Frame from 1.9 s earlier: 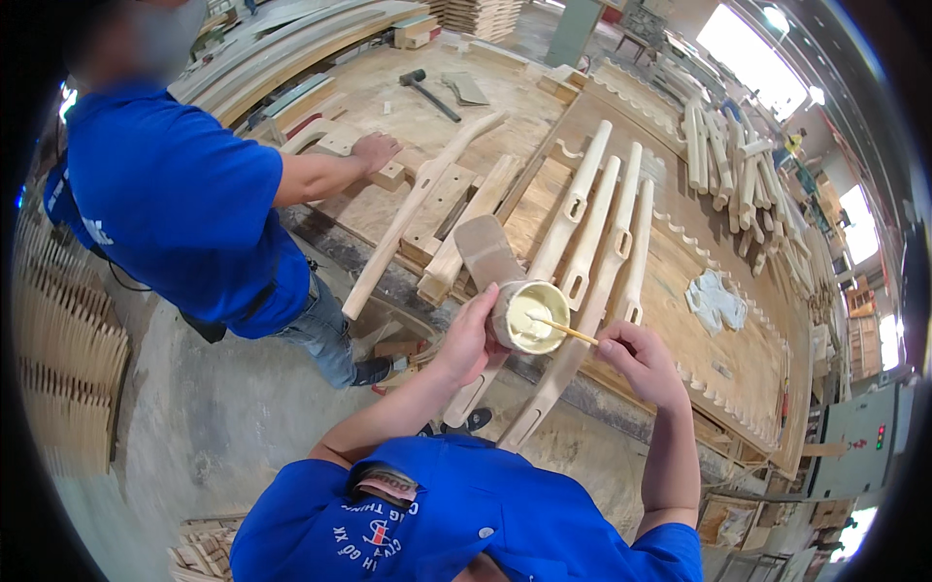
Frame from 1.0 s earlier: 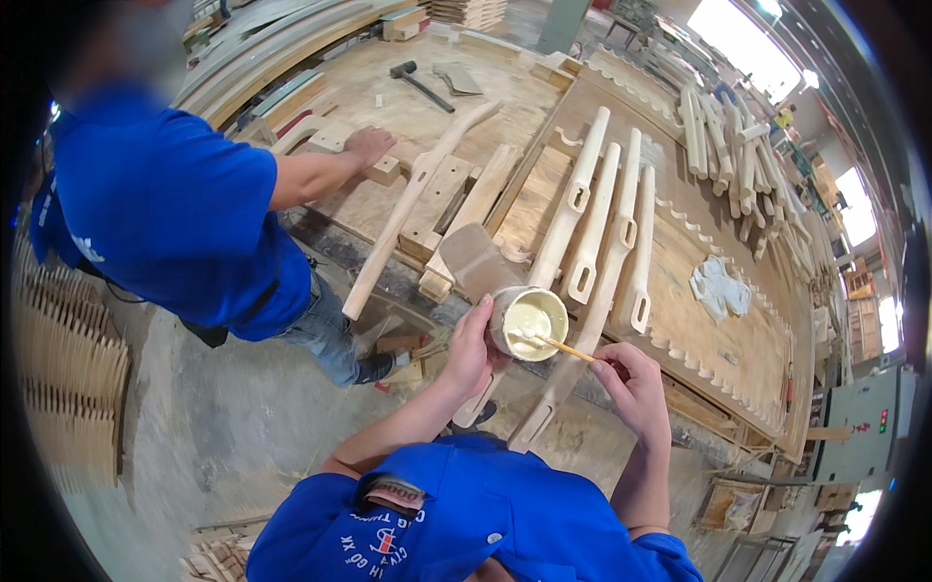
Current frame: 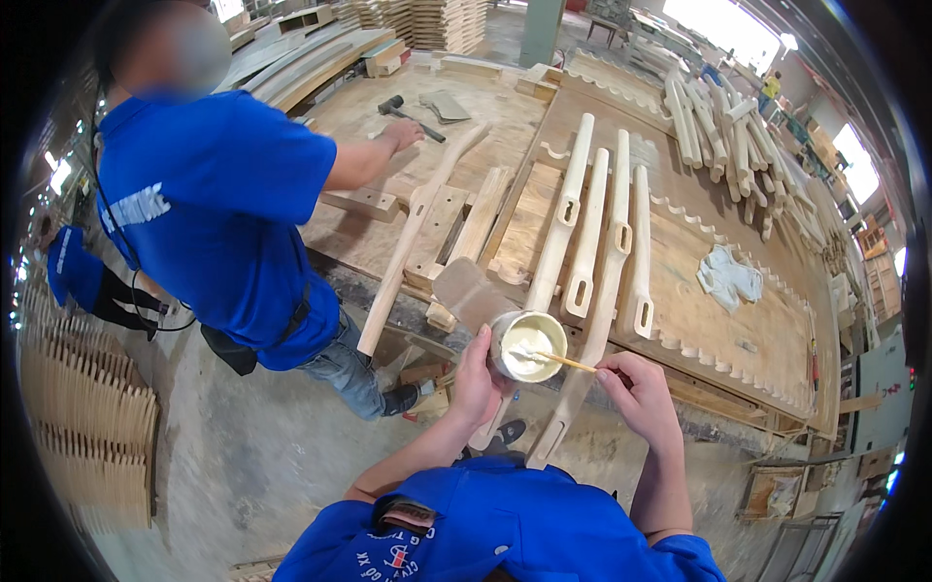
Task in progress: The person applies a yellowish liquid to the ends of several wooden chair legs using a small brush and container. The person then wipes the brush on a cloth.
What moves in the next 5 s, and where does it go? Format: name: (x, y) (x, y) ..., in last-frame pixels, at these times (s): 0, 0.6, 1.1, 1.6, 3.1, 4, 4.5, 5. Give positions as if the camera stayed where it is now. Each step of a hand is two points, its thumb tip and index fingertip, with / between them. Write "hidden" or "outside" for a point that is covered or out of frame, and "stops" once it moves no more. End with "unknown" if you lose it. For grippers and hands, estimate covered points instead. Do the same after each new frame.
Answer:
round glue container with brown flap: (527, 346) (528, 344) (531, 344) (531, 346) (530, 347) (536, 352) (548, 335) (544, 329)
thin wooden glue brush: (565, 361) (566, 359) (566, 359) (565, 360) (582, 344) (598, 360) (608, 336) (598, 339)
left hand: (483, 326)/(513, 320) (482, 326)/(510, 322) (484, 327)/(513, 321) (485, 328)/(514, 323) (483, 329)/(512, 325) (490, 327)/(521, 321) (505, 313)/(536, 307) (500, 307)/(531, 303)
right hand: (603, 374)/(604, 372) (604, 372)/(604, 370) (604, 372)/(605, 370) (605, 374)/(606, 372) (627, 352)/(636, 349) (639, 361)/(646, 355) (645, 348)/(647, 346) (639, 346)/(638, 347)

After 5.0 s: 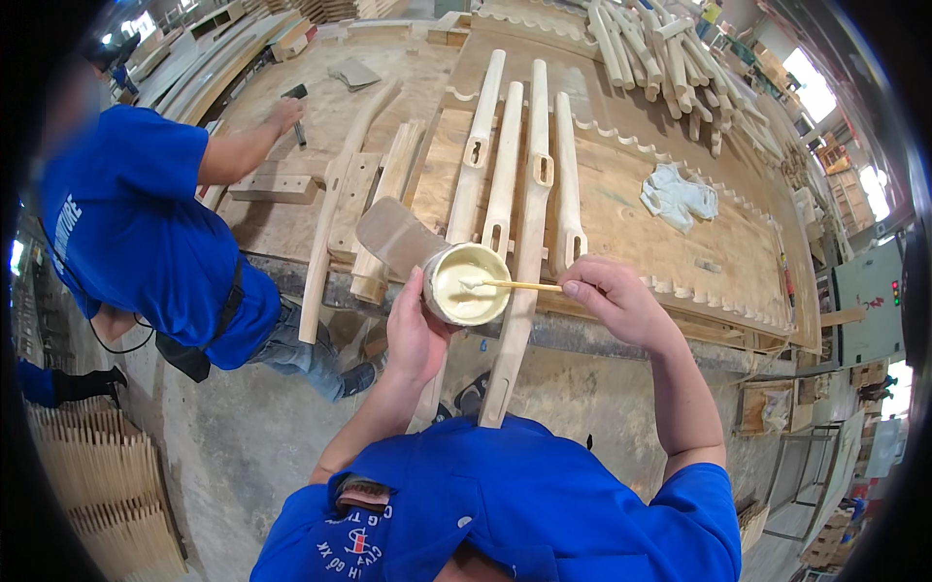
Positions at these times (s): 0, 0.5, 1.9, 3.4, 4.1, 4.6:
round glue container with brown flap: (466, 284) (415, 280) (413, 287) (397, 291) (394, 288) (427, 286)
thin wooden glue brush: (524, 285) (535, 239) (519, 253) (507, 151) (507, 157) (484, 262)
left hand: (412, 270)/(447, 258) (367, 277)/(408, 261) (365, 283)/(401, 266) (349, 291)/(385, 272) (347, 290)/(383, 270) (374, 280)/(404, 272)
right hand: (572, 287)/(573, 288) (575, 251)/(577, 250) (571, 264)/(573, 258) (547, 167)/(542, 164) (542, 183)/(539, 175) (551, 247)/(554, 242)

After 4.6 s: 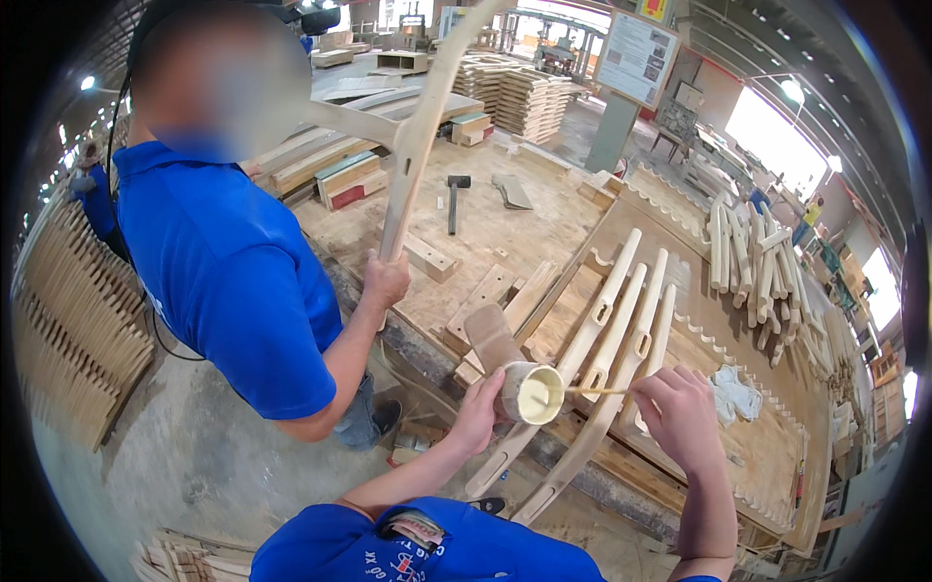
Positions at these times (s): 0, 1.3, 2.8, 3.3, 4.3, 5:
round glue container with brown flap: (532, 393) (535, 424) (449, 424) (430, 413) (407, 462) (255, 472)
thin wooden glue brush: (594, 390) (583, 431) (485, 432) (472, 415) (469, 454) (308, 350)
left hand: (496, 369)/(517, 375) (501, 399)/(530, 402) (408, 400)/(429, 401) (386, 394)/(415, 387) (368, 462)/(398, 440) (224, 457)/(251, 443)
right hand: (642, 395)/(645, 393) (624, 459)/(627, 461) (530, 435)/(531, 428) (522, 420)/(522, 415) (520, 448)/(516, 445) (349, 370)/(345, 372)

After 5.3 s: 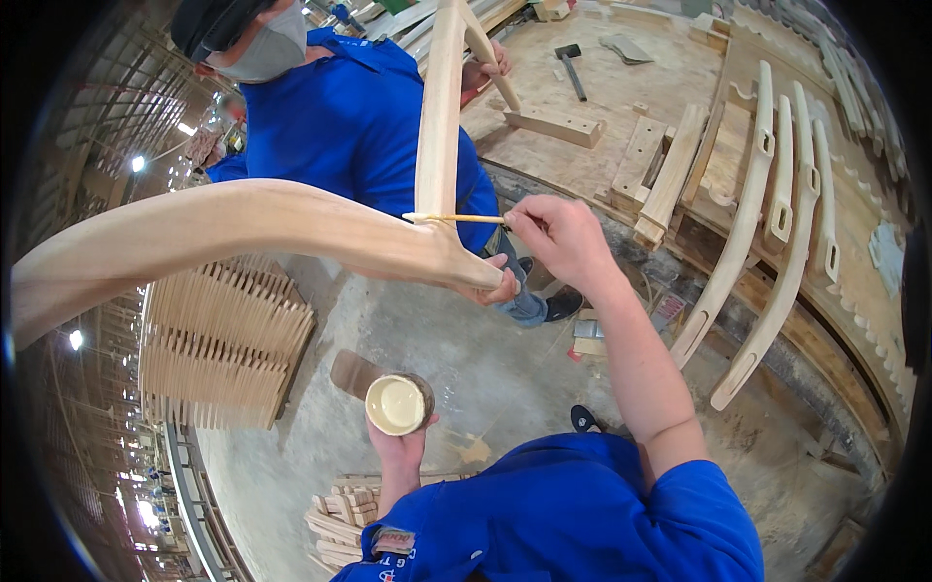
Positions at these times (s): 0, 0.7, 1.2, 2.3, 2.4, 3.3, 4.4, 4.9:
round glue container with brown flap: (398, 404) (402, 401) (406, 398) (398, 409) (399, 408) (402, 399) (459, 361) (694, 333)
thin wooden glue brush: (463, 218) (460, 201) (471, 211) (437, 224) (441, 226) (442, 178) (509, 194) (764, 328)
right hand: (515, 220)/(520, 224) (513, 191)/(522, 195) (522, 213)/(530, 216) (475, 232)/(470, 238) (477, 234)/(472, 239) (488, 171)/(498, 174) (533, 208)/(520, 226) (820, 325)/(825, 328)

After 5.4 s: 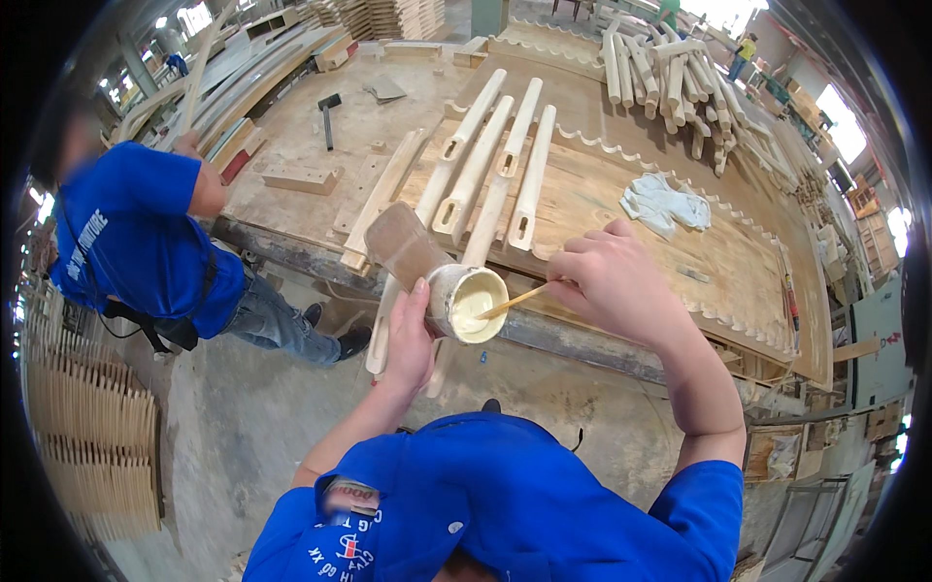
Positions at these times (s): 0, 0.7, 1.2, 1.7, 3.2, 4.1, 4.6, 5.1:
round glue container with brown flap: (469, 303) (482, 277) (492, 274) (460, 299) (451, 326) (454, 336) (446, 334) (435, 334)
thin wooden glue brush: (514, 301) (539, 265) (550, 250) (555, 228) (559, 252) hidden hidden (556, 242)
left hand: (418, 281)/(439, 273) (430, 265)/(456, 255) (444, 268)/(464, 260) (410, 294)/(444, 278) (405, 318)/(439, 301) (407, 327)/(436, 312) (400, 327)/(430, 311) (392, 326)/(427, 309)
right hand: (559, 279)/(569, 276) (588, 258)/(590, 269) (589, 260)/(588, 276) (589, 238)/(592, 240) (595, 259)/(600, 259) (538, 189)/(542, 191) (546, 179)/(552, 173) (594, 246)/(601, 245)

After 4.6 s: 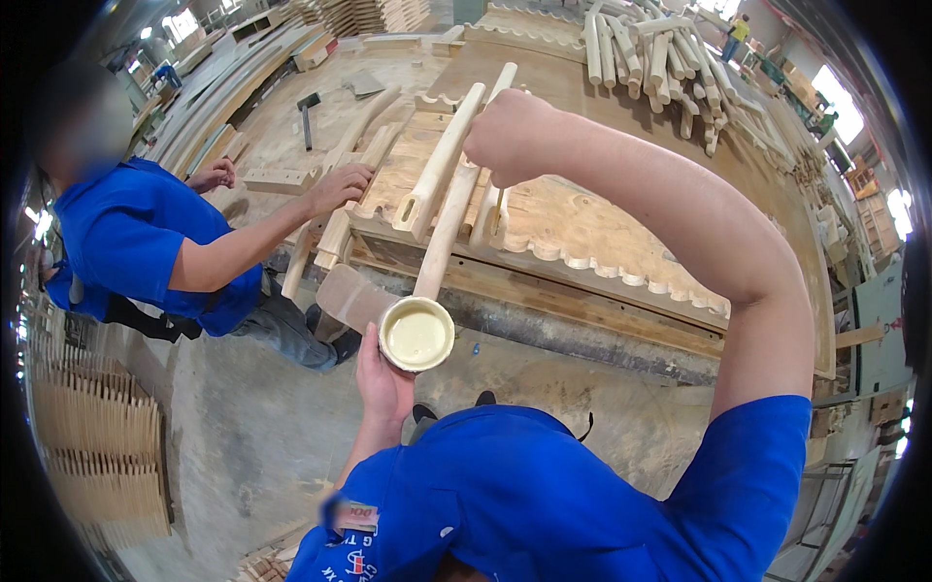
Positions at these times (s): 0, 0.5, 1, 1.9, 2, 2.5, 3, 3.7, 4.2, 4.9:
round glue container with brown flap: (415, 333) (402, 334) (396, 333) (393, 330) (392, 332) (394, 329) (401, 320) (430, 274) (427, 257) (387, 248)
thin wooden glue brush: hidden (527, 233) (521, 257) (521, 250) (517, 255) (521, 221) (539, 203) (477, 254) (487, 231) (506, 165)
left hand: (367, 328)/(398, 310) (358, 328)/(393, 309) (353, 325)/(389, 307) (353, 325)/(384, 304) (352, 325)/(383, 305) (353, 323)/(384, 303) (355, 313)/(388, 293) (377, 265)/(403, 254) (379, 252)/(414, 238) (348, 250)/(378, 233)
right hand: (506, 168)/(512, 160) (568, 235)/(576, 234) (558, 276)/(560, 273) (555, 270)/(557, 265) (554, 271)/(556, 267) (556, 241)/(556, 239) (571, 230)/(572, 227) (528, 238)/(546, 231) (525, 232)/(530, 231) (542, 172)/(542, 170)

